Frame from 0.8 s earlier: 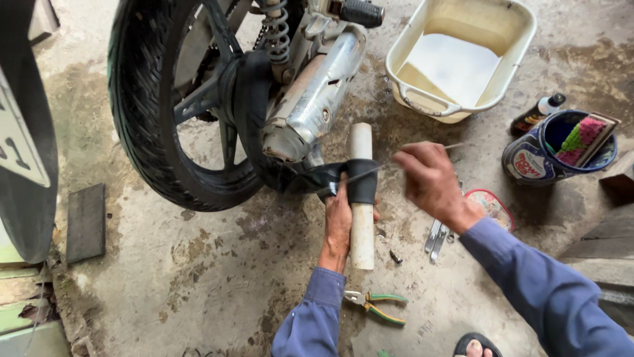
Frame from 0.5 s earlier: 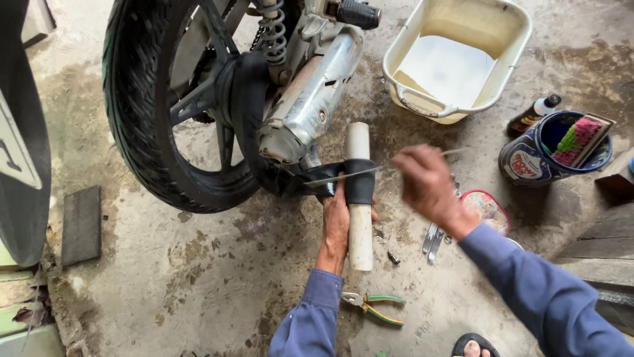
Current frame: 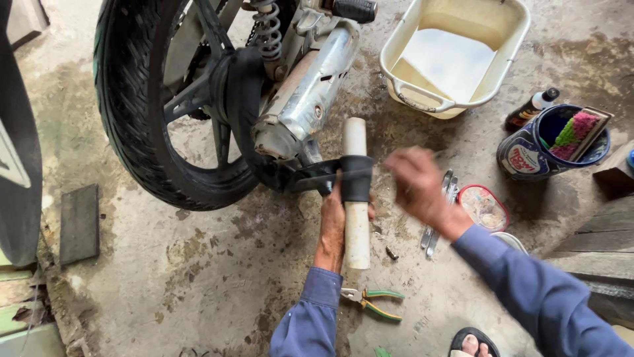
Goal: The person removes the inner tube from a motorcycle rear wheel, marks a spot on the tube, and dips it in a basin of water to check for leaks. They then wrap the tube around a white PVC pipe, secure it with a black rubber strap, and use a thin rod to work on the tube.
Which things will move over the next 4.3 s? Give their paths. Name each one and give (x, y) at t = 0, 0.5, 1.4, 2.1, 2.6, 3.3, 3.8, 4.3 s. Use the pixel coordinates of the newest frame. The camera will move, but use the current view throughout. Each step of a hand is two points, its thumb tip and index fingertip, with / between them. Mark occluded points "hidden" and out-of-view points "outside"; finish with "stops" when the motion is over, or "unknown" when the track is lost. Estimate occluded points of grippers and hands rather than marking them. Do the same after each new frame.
thin metal rod: (371, 167) (365, 177) (389, 164) (389, 171) (389, 170) (398, 161) (399, 164) (389, 166)
left hand: (336, 173)/(366, 186) (340, 174)/(366, 182) (349, 182)/(373, 189) (355, 189)/(377, 194) (347, 178)/(375, 187) (343, 175)/(374, 190) stops

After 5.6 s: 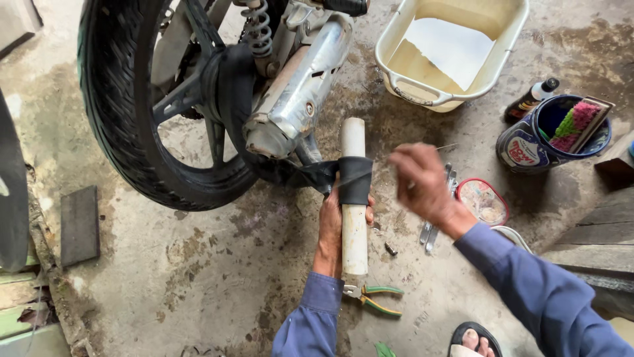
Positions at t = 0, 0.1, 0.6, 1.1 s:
left hand: (338, 176)/(365, 185) (337, 176)/(364, 185) (344, 182)/(369, 190) (350, 186)/(370, 190)

